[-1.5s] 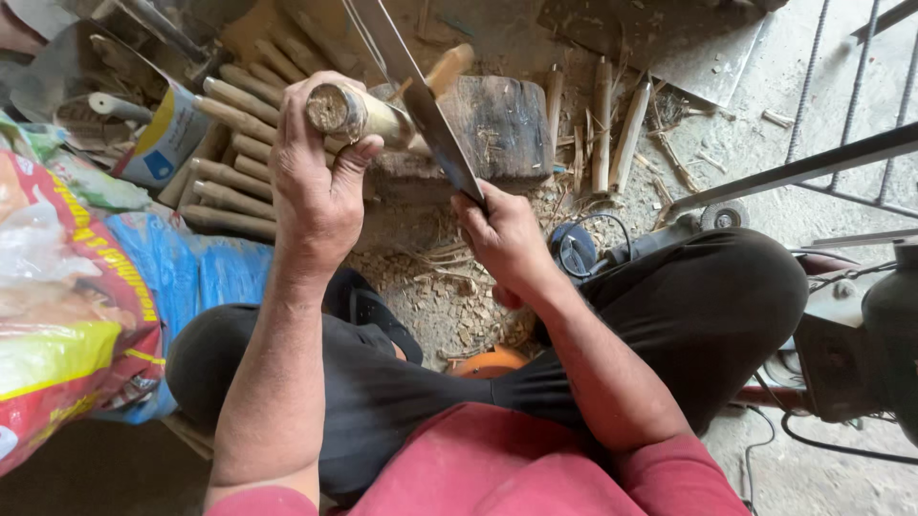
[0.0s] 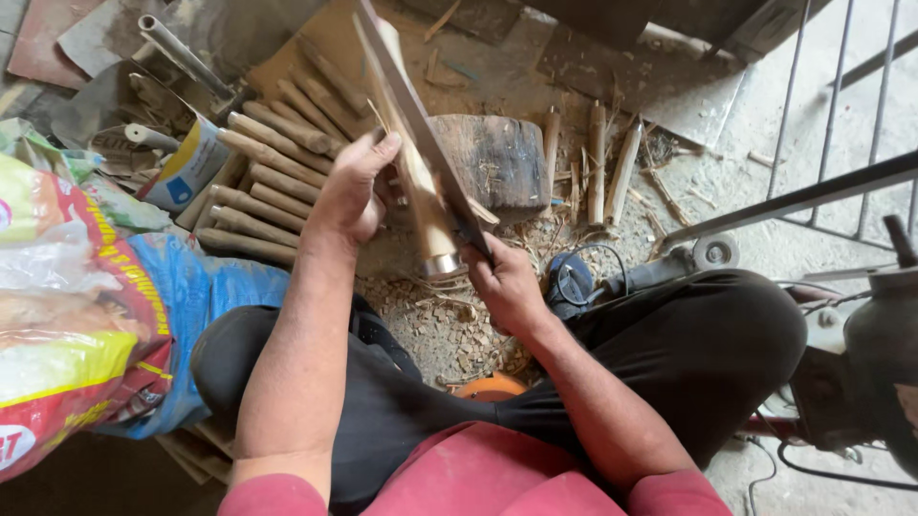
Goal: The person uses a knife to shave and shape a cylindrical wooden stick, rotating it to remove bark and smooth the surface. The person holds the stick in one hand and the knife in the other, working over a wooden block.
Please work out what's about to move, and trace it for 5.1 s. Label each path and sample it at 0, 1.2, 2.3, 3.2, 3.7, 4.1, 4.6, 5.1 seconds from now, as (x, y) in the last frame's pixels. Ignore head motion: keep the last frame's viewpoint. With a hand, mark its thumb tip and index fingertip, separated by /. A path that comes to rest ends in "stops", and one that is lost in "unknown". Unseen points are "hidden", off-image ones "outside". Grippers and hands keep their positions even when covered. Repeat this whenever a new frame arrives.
pale wooden stick with metal ferrule: (413, 165) (382, 123) (393, 130) (388, 131) (375, 131) (375, 131) (380, 133) (384, 114)
long knife with red handle: (442, 172) (474, 166) (472, 169) (447, 171) (478, 171) (465, 170) (464, 171) (449, 161)
left hand: (391, 133)/(407, 138) (378, 114)/(339, 92) (398, 114)/(358, 91) (388, 118)/(344, 90) (354, 118)/(299, 79) (370, 127)/(310, 85) (376, 136)/(314, 90) (386, 130)/(326, 87)
right hand: (466, 250)/(455, 245) (475, 226)/(474, 243) (472, 213)/(474, 220) (468, 209)/(476, 225) (488, 222)/(481, 232) (472, 225)/(468, 229) (463, 219)/(462, 225) (460, 218)/(463, 227)

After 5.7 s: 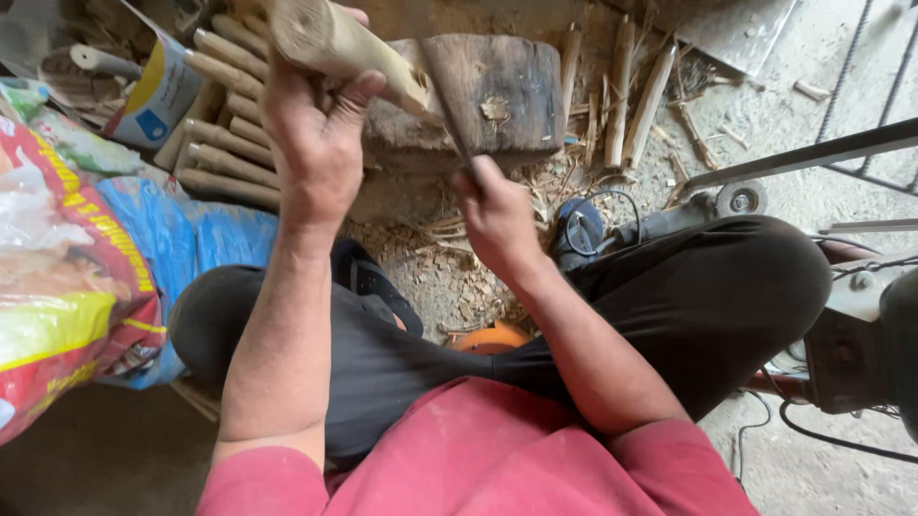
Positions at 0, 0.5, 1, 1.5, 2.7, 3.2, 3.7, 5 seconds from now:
pale wooden stick with metal ferrule: (367, 63) (345, 40) (339, 58) (353, 41) (394, 67) (433, 66) (419, 103) (390, 97)
long knife with red handle: (450, 120) (434, 100) (441, 112) (446, 95) (447, 110) (514, 91) (527, 97) (431, 115)
left hand: (360, 77)/(329, 37) (366, 57)/(328, 10) (363, 77)/(322, 42) (376, 68)/(325, 19) (400, 72)/(361, 37) (423, 111)/(420, 115) (399, 112)/(411, 89) (374, 110)/(360, 84)
right hand: (459, 178)/(462, 182) (449, 163)/(448, 169) (454, 176)/(444, 186) (466, 170)/(453, 175) (441, 147)/(439, 165) (487, 142)/(482, 165) (503, 152)/(495, 173) (459, 179)/(457, 163)

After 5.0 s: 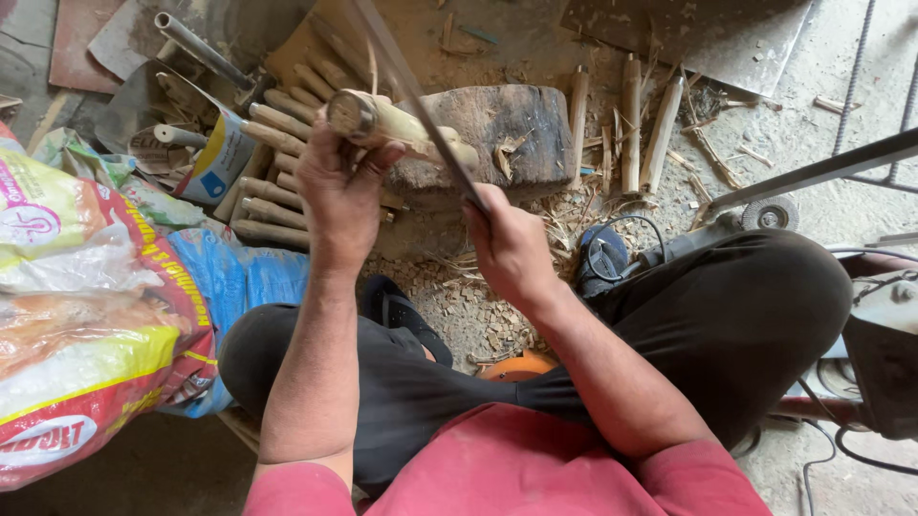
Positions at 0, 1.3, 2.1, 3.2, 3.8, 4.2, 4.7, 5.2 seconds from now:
pale wooden stick with metal ferrule: (404, 132) (388, 107) (385, 117) (398, 127) (404, 116) (401, 124) (386, 119) (381, 126)
long knife with red handle: (442, 146) (455, 131) (443, 144) (509, 129) (455, 127) (460, 138) (447, 123) (483, 152)
left hand: (390, 143)/(378, 122) (402, 131)/(358, 87) (403, 139)/(356, 92) (397, 129)/(357, 87) (418, 130)/(379, 71) (401, 123)/(364, 81) (388, 126)/(347, 88) (375, 133)/(340, 95)
right hand: (468, 202)/(466, 187) (475, 209)/(478, 214) (465, 196)/(467, 192) (483, 194)/(472, 194) (464, 205)/(462, 219) (474, 199)/(470, 198) (474, 194)/(464, 203) (493, 208)/(492, 221)

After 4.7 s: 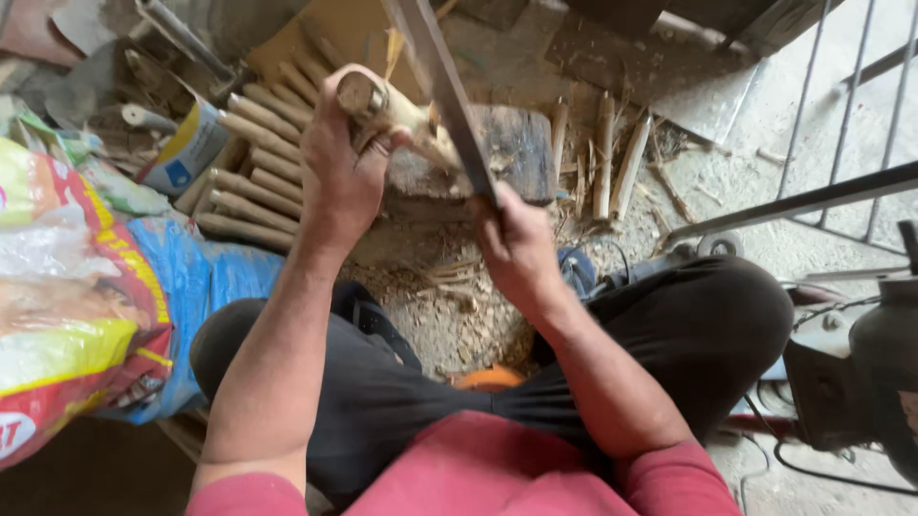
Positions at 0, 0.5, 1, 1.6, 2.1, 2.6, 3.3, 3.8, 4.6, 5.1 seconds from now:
pale wooden stick with metal ferrule: (406, 122) (403, 128) (386, 119) (416, 124) (422, 131) (403, 126) (411, 134) (425, 128) (406, 125) (420, 127)
long knife with red handle: (462, 132) (484, 165) (464, 155) (525, 149) (499, 144) (460, 155) (464, 160) (469, 164) (468, 168) (466, 148)
left hand: (407, 129)/(372, 89) (394, 135)/(367, 94) (389, 127)/(355, 89) (411, 135)/(383, 100) (422, 142)/(395, 100) (432, 137)/(405, 96) (440, 143)/(414, 102) (455, 135)/(434, 96) (426, 135)/(400, 98) (441, 145)/(410, 94)
right hand: (482, 202)/(471, 210) (490, 220)/(487, 232) (481, 218)/(476, 222) (505, 220)/(498, 219) (492, 213)/(483, 216) (477, 220)/(475, 220) (466, 224)/(461, 233) (489, 208)/(491, 212) (470, 232)/(467, 249) (478, 208)/(474, 212)

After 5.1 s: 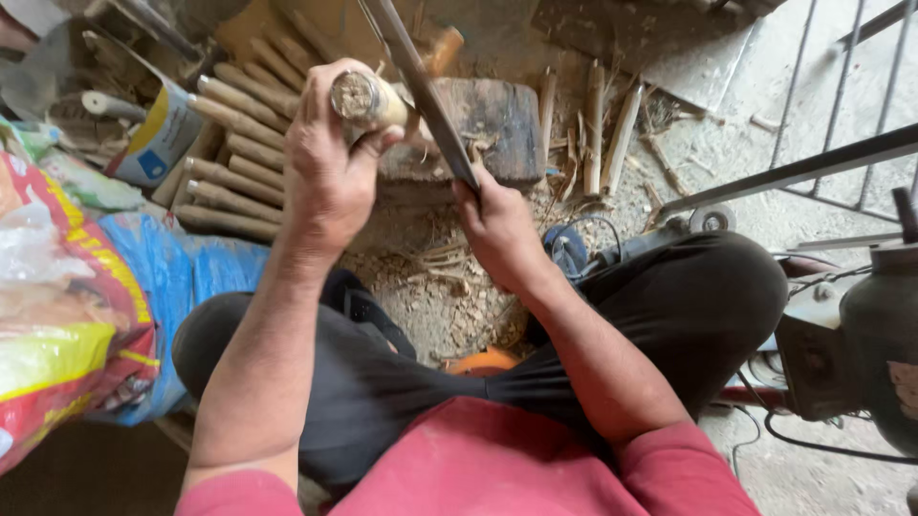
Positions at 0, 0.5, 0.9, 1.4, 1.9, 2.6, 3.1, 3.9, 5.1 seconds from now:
pale wooden stick with metal ferrule: (384, 106) (400, 105) (394, 97) (388, 103) (388, 103) (379, 130) (342, 62) (336, 90) (349, 89)
long knife with red handle: (439, 126) (520, 126) (468, 117) (455, 132) (451, 135) (403, 144) (501, 127) (421, 127) (492, 106)
left hand: (410, 124)/(371, 70) (408, 125)/(369, 79) (402, 110)/(363, 72) (413, 109)/(364, 45) (404, 143)/(379, 96) (359, 95)/(379, 86) (369, 92)/(346, 45) (330, 85)/(287, 45) (350, 87)/(288, 48)
right hand: (456, 190)/(452, 194) (497, 200)/(482, 201) (484, 182)/(474, 186) (483, 179)/(475, 184) (456, 201)/(456, 215) (455, 232)/(448, 219) (502, 199)/(489, 194) (440, 193)/(438, 194) (477, 185)/(469, 182)

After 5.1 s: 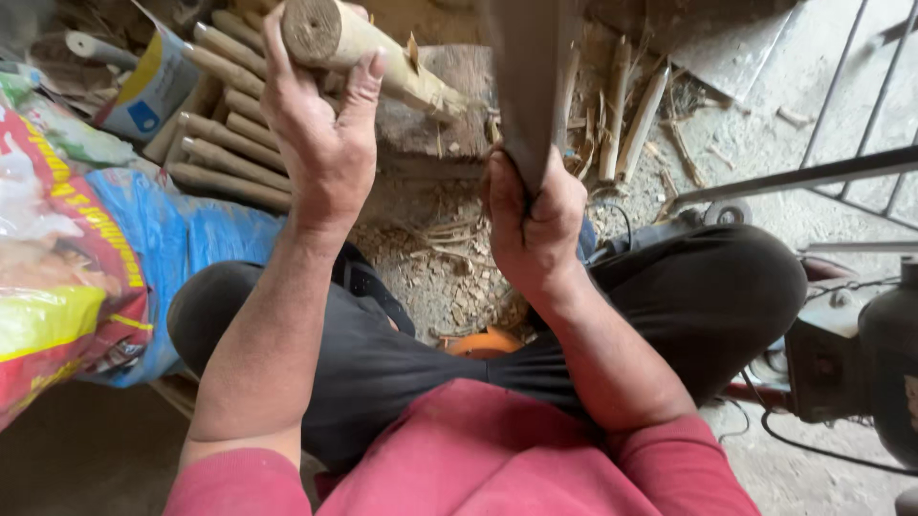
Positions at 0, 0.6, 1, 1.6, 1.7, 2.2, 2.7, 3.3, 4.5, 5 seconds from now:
pale wooden stick with metal ferrule: (376, 63) (393, 63) (382, 92) (387, 83) (391, 74) (397, 80) (384, 94) (391, 76) (396, 52) (402, 76)
long knife with red handle: (528, 93) (503, 108) (459, 121) (498, 115) (498, 113) (519, 114) (466, 130) (464, 121) (520, 108) (459, 117)
left hand: (378, 61)/(313, 12) (386, 75)/(286, 26) (393, 59)/outside (398, 92)/(327, 44) (397, 90)/(312, 29) (411, 93)/(339, 40) (399, 85)/(337, 46) (408, 78)/(329, 19) (425, 93)/(399, 25) (410, 87)/(373, 7)
right hand: (504, 177)/(496, 173) (489, 163)/(483, 163) (475, 173)/(466, 165) (495, 169)/(492, 173) (488, 167)/(483, 170) (504, 176)/(495, 178) (478, 167)/(475, 143) (480, 181)/(479, 191) (504, 188)/(490, 196) (477, 198)/(469, 209)

